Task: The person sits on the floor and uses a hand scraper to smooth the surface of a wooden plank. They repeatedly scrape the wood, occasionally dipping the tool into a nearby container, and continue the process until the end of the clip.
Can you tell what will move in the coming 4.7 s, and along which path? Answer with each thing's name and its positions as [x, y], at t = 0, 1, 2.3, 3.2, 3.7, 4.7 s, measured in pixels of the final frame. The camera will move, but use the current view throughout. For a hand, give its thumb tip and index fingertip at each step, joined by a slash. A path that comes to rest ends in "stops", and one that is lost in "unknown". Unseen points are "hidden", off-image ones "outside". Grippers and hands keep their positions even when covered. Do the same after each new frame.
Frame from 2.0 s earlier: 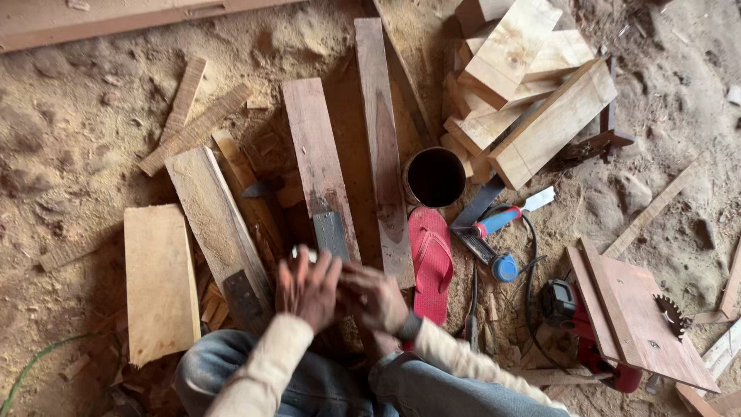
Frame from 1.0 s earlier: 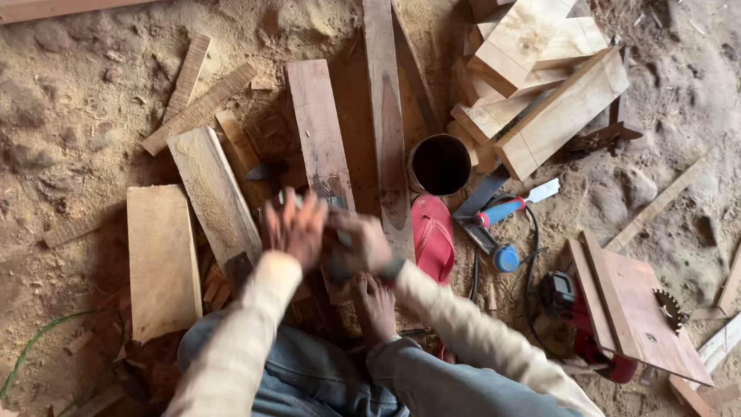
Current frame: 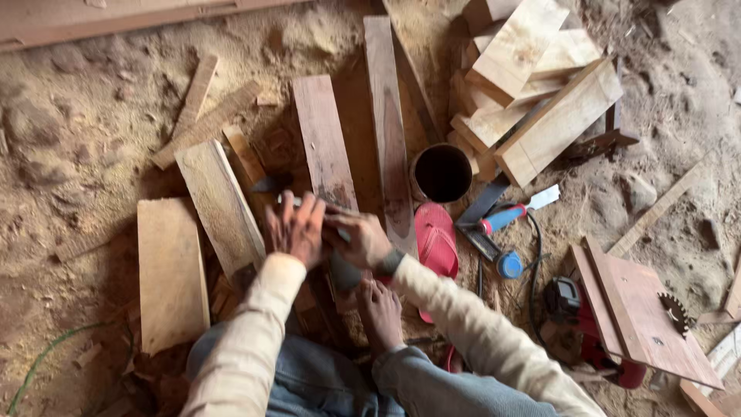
orange wooden block with metal blade (hand scraper): [303, 211] [306, 257] [297, 263] [375, 182] [319, 232] [317, 229]
left hand: [315, 237]/[321, 214] [267, 240]/[301, 218] [250, 254]/[280, 238] [384, 191]/[374, 179] [311, 246]/[328, 236] [324, 226]/[286, 198]
right hand: [333, 245]/[323, 225] [320, 247]/[312, 218] [424, 174]/[424, 172] [433, 181]/[427, 176] [425, 181]/[421, 181] [349, 286]/[343, 239]

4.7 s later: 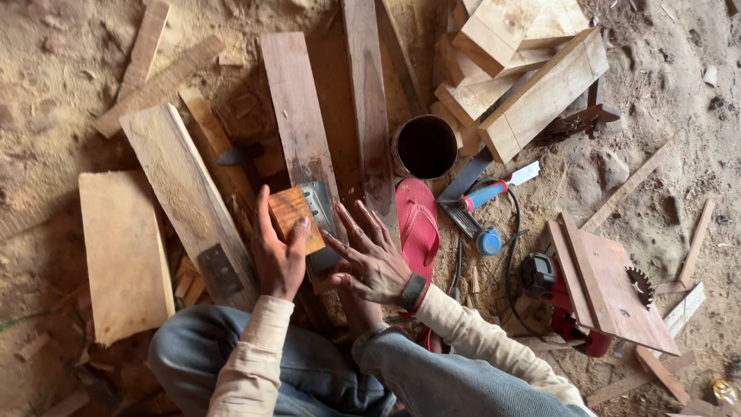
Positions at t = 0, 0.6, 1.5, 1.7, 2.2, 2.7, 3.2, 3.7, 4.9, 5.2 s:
orange wooden block with metal blade (hand scraper): [298, 219] [285, 224] [296, 238] [300, 240] [293, 239] [289, 239] [288, 232] [282, 200] [295, 255] [290, 230]
left hand: [305, 216]/[263, 186] [287, 225]/[252, 188] [301, 237]/[270, 194] [306, 241]/[276, 197] [298, 238]/[265, 197] [292, 225]/[273, 202] [292, 217]/[279, 204] [292, 200]/[278, 186] [303, 234]/[287, 218] [300, 228]/[278, 211]
right hand: [333, 278]/[325, 230] [339, 276]/[307, 234] [338, 210]/[334, 182] [322, 210]/[321, 208] [330, 250]/[327, 246] [337, 242]/[332, 226] [318, 300]/[310, 237] [301, 294]/[294, 216] [323, 337]/[306, 267] [325, 323]/[309, 248]

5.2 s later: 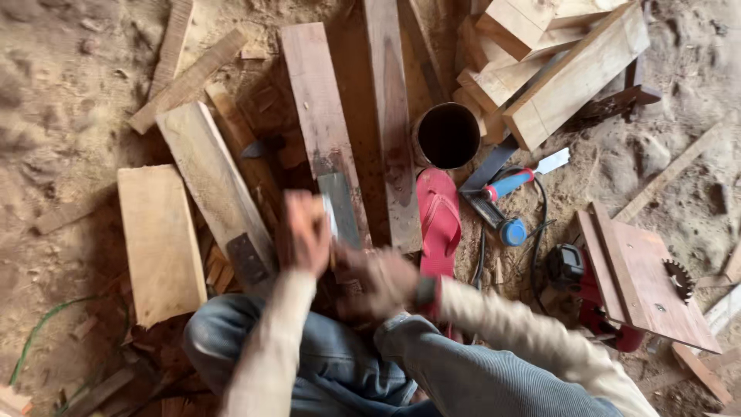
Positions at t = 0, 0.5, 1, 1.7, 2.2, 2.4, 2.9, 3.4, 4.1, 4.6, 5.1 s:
orange wooden block with metal blade (hand scraper): [313, 214] [320, 235] [327, 237] [319, 190] [323, 217] [325, 203] [317, 176] [313, 170] [324, 240] [324, 217] [318, 181]
left hand: [322, 212]/[301, 195] [329, 226]/[315, 213] [334, 222]/[319, 213] [326, 186]/[315, 170] [330, 214]/[321, 199] [333, 209]/[320, 189] [328, 185]/[312, 170] [323, 185]/[285, 156] [328, 225]/[314, 210] [332, 221]/[320, 199] [326, 187]/[287, 159]
right hand: [344, 305]/[330, 232] [349, 319]/[335, 239] [352, 319]/[340, 238] [339, 288]/[337, 211] [353, 311]/[344, 238] [348, 300]/[332, 221] [338, 286]/[332, 208] [338, 278]/[333, 201] [349, 327]/[333, 245] [350, 316]/[340, 238] [345, 289]/[341, 220]

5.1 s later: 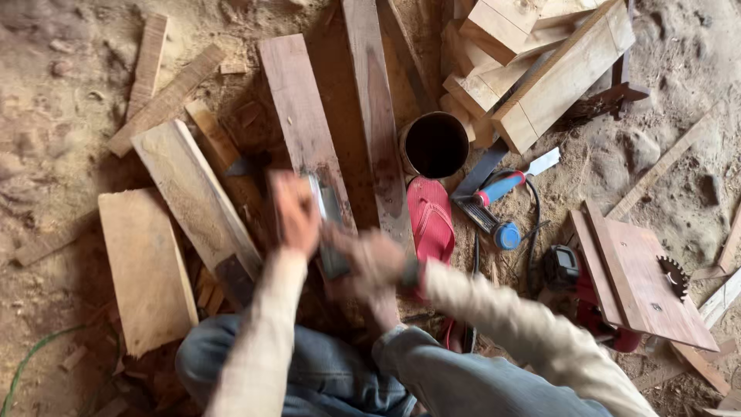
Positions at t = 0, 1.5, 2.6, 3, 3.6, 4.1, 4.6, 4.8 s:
orange wooden block with metal blade (hand scraper): [303, 195] [302, 237] [305, 245] [305, 233] [314, 272] [308, 240] [298, 214] [305, 229]
left hand: [313, 200]/[271, 174] [306, 229]/[290, 215] [312, 239]/[295, 229] [314, 231]/[276, 207] [319, 257]/[295, 240] [316, 241]/[292, 218] [309, 219]/[284, 201] [315, 232]/[291, 212]
right hand: [337, 302]/[329, 232] [333, 280]/[340, 230] [339, 351]/[322, 259] [340, 336]/[330, 254] [347, 354]/[328, 267] [338, 334]/[328, 253] [327, 323]/[321, 239] [346, 326]/[337, 256]

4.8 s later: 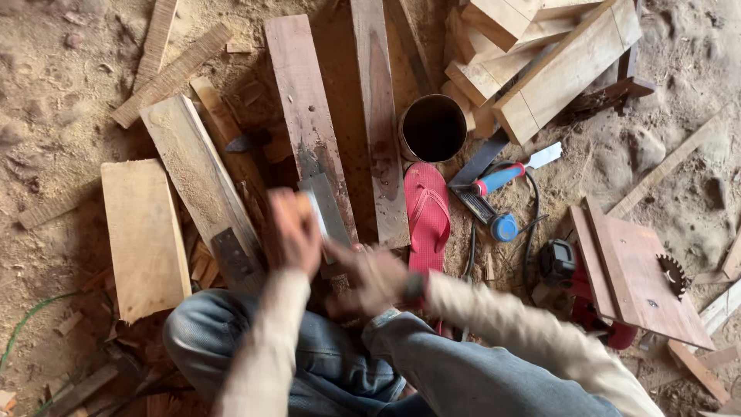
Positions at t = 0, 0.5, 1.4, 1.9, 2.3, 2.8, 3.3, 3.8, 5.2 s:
orange wooden block with metal blade (hand scraper): [303, 211] [308, 237] [313, 250] [315, 259] [313, 254] [305, 249] [310, 238] [307, 213] [302, 207]
left hand: [313, 215]/[290, 193] [315, 234]/[297, 218] [320, 243]/[304, 226] [322, 242]/[303, 227] [320, 238]/[300, 223] [313, 231]/[291, 217] [312, 226]/[292, 209] [314, 215]/[303, 202] [312, 209]/[292, 194]
right hand: [339, 307]/[334, 240] [334, 337]/[323, 240] [341, 339]/[328, 250] [347, 340]/[337, 254] [337, 342]/[328, 244] [331, 335]/[320, 244] [337, 323]/[326, 237] [327, 305]/[317, 213] [335, 304]/[330, 230]

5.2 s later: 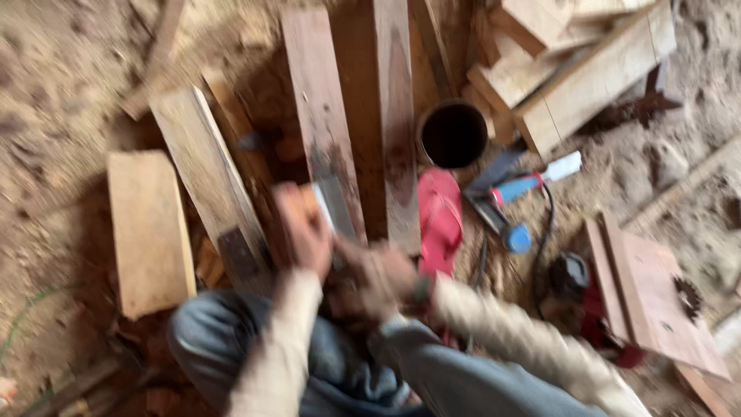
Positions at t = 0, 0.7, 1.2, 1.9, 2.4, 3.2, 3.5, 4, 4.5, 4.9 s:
orange wooden block with metal blade (hand scraper): [309, 205] [305, 199] [318, 222] [307, 183] [298, 179] [319, 216] [323, 217] [319, 234] [326, 240] [323, 228]
left hand: [319, 208]/[299, 192] [313, 198]/[286, 178] [327, 224]/[310, 209] [318, 191]/[300, 176] [311, 183]/[293, 171] [324, 214]/[296, 191] [329, 219]/[305, 193] [326, 227]/[311, 211] [333, 228]/[315, 211] [333, 224]/[314, 201]
right hand: [339, 307]/[337, 230] [341, 292]/[329, 221] [343, 327]/[335, 238] [328, 289]/[328, 216] [315, 288]/[319, 206] [348, 315]/[342, 237] [354, 321]/[341, 242] [346, 318]/[334, 246] [341, 305]/[336, 221] [345, 313]/[338, 230]

